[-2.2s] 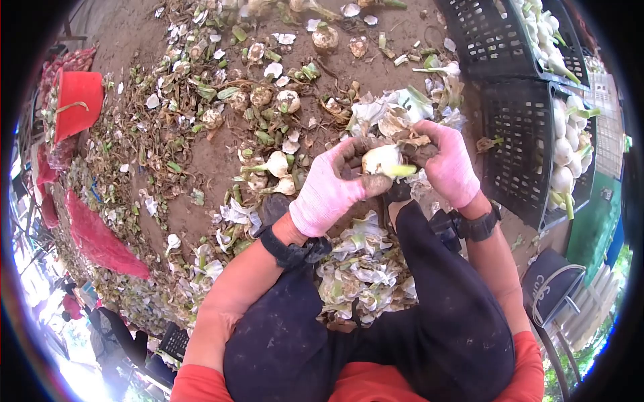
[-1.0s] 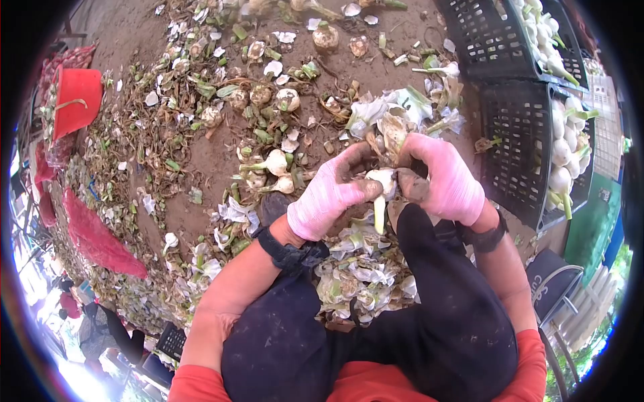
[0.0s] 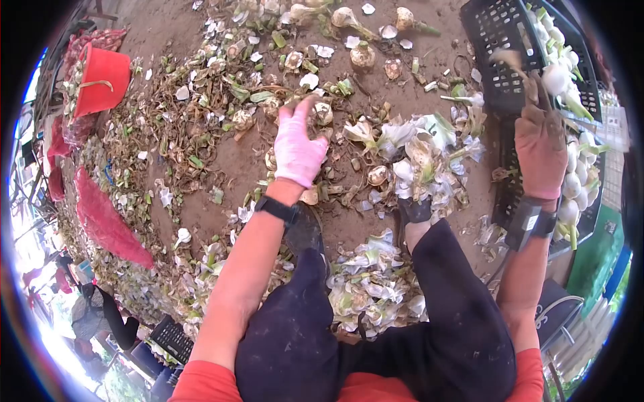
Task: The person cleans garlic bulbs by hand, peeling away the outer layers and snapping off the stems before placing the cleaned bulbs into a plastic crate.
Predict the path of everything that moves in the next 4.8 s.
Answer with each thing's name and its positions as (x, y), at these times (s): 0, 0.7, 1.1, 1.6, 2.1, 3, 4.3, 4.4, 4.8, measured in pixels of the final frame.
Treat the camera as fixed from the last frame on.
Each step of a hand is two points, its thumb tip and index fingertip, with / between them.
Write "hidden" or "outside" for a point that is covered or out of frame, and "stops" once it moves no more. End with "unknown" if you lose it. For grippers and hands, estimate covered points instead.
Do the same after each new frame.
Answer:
garlic bulb with green stem: (320, 114) (394, 162) (396, 182) (406, 188) (394, 172) (406, 180) (410, 191) (407, 196) (407, 207)
left hand: (323, 133)/(314, 98) (409, 168)/(393, 136) (403, 198)/(390, 157) (386, 175)/(403, 168) (408, 189)/(393, 152) (409, 197)/(400, 157) (412, 200)/(411, 174) (407, 198)/(412, 177) (407, 206)/(413, 168)
right hand: (548, 113)/(537, 88) (396, 180)/(403, 161) (412, 173)/(411, 164) (419, 176)/(412, 173) (425, 174)/(421, 162) (422, 185)/(421, 165) (427, 191)/(426, 175) (429, 196)/(428, 181) (425, 198)/(425, 180)

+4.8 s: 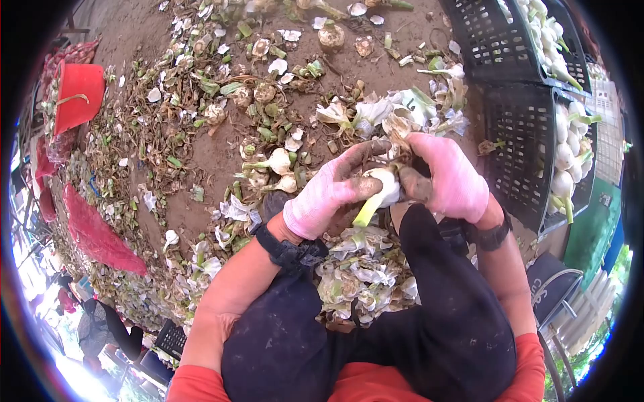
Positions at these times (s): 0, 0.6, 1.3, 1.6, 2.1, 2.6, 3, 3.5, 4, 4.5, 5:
garlic bulb with green stem: (381, 187) (381, 177) (416, 131) hidden hidden hidden hidden hidden hidden hidden hidden
garlic bulb with long thin stem: (265, 92) (265, 92) (265, 92) (293, 105) (356, 136) (377, 157) (373, 154) (367, 155) (377, 161) (377, 154) (382, 165)
left hand: (382, 187)/(388, 145) (387, 194)/(366, 126) (340, 129)/(328, 101) (272, 102)/(262, 79) (362, 152)/(340, 106) (381, 172)/(367, 129) (384, 176)/(365, 133) (349, 142)/(368, 137) (378, 172)/(376, 141) (374, 167)/(376, 136) (378, 181)/(381, 149)
right hand: (404, 176)/(402, 157) (417, 168)/(413, 143) (419, 141)/(408, 114) (485, 93)/(470, 79) (388, 151)/(392, 129) (385, 136)/(385, 129) (390, 144)/(391, 138) (391, 157)/(387, 150) (418, 147)/(406, 130) (420, 146)/(407, 120) (417, 166)/(406, 149)

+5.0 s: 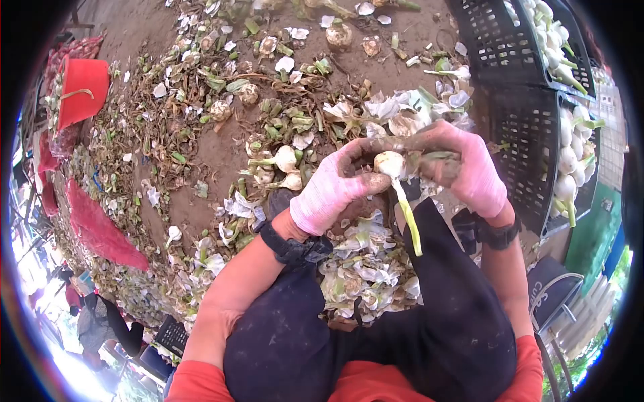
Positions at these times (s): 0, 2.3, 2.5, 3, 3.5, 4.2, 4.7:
muddy garlic bulb with short stem: (248, 93) hidden (243, 101) (375, 157) (374, 153) (368, 149) (376, 157)
left hand: (385, 180)/(388, 149) (247, 105)/(243, 82) (252, 109)/(243, 87) (376, 179)/(368, 125) (385, 172)/(370, 136) (380, 165)/(377, 133) (391, 177)/(380, 143)
right hand: (424, 166)/(413, 149) (484, 126)/(468, 109) (405, 158)/(389, 154) (386, 140)/(379, 135) (389, 145)/(387, 135) (395, 145)/(389, 142) (394, 149)/(392, 146)

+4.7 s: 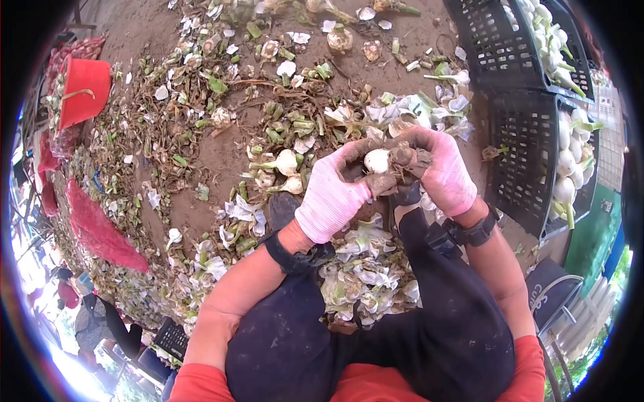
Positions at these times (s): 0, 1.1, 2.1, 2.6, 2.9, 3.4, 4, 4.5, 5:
muddy garlic bulb with short stem: (377, 161) (382, 158) (380, 175) (370, 163) (391, 182) (381, 170) (387, 199) (384, 172) (535, 68)
left hand: (391, 181)/(381, 147) (383, 170)/(382, 150) (356, 151)/(394, 166) (380, 175)/(362, 139) (378, 190)/(390, 158) (379, 176)/(382, 154) (369, 182)/(402, 178) (377, 173)/(379, 163) (295, 169)/(290, 145)
right hand: (394, 154)/(392, 151) (398, 151)/(396, 142) (399, 165)/(400, 164) (401, 160)/(401, 157) (425, 133)/(420, 122) (407, 173)/(406, 154) (414, 152)/(409, 140) (443, 154)/(437, 121) (510, 111)/(494, 78)

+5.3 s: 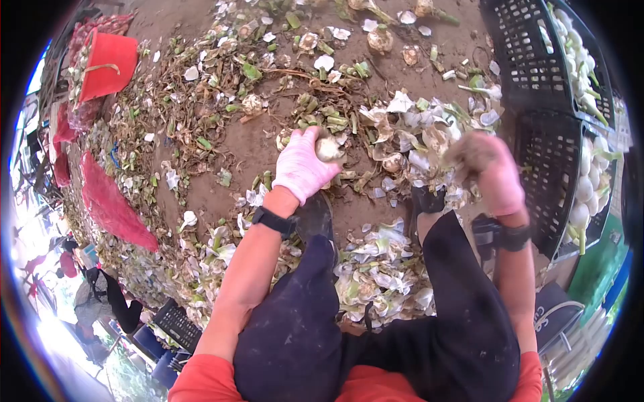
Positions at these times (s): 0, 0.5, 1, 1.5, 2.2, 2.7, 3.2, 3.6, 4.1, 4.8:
large white garlic bulb with green stem: (327, 149) (381, 128) (418, 157) (409, 152) (431, 181) (432, 176) (427, 200) (421, 190) (422, 186) hidden
pale garlic bulb with stem: (322, 178) (322, 178) (322, 178) (322, 178) (322, 178) (322, 178) (322, 178) (322, 178) (322, 178) (380, 143)
left hand: (335, 161)/(322, 133) (392, 156)/(363, 101) (426, 186)/(400, 132) (409, 160)/(394, 130) (423, 200)/(422, 160) (425, 182)/(424, 160) (418, 209)/(429, 181) (430, 212)/(422, 172) (429, 194)/(401, 168) (398, 165)/(383, 126)
right hand: (468, 157)/(451, 149) (419, 167)/(413, 163) (431, 145)/(424, 133) (427, 162)/(427, 151) (465, 153)/(460, 117) (449, 178)/(449, 166) (448, 173)/(447, 160) (441, 187)/(435, 166) (430, 206)/(419, 162) (414, 194)/(405, 182)

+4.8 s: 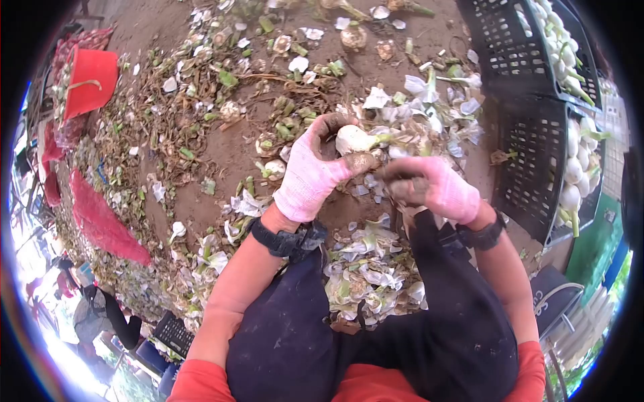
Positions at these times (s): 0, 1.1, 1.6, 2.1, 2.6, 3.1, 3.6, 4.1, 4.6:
pale garlic bulb with stem: (351, 141) (382, 160) (383, 162) (383, 161) (402, 186) (398, 179) (398, 190) (338, 121) (422, 116)
left hand: (373, 162)/(356, 124) (366, 148)/(383, 139) (390, 165)/(382, 148) (399, 184)/(379, 144) (404, 209)/(404, 168) (401, 199)/(395, 163) (393, 200)/(402, 160) (345, 129)/(328, 101) (345, 157)/(335, 107)
right hand: (393, 189)/(383, 178) (410, 163)/(404, 150) (410, 170)/(407, 158) (414, 175)/(411, 162) (452, 141)/(443, 125) (421, 184)/(414, 164) (440, 155)/(431, 148) (402, 225)/(393, 223) (446, 145)/(434, 130)

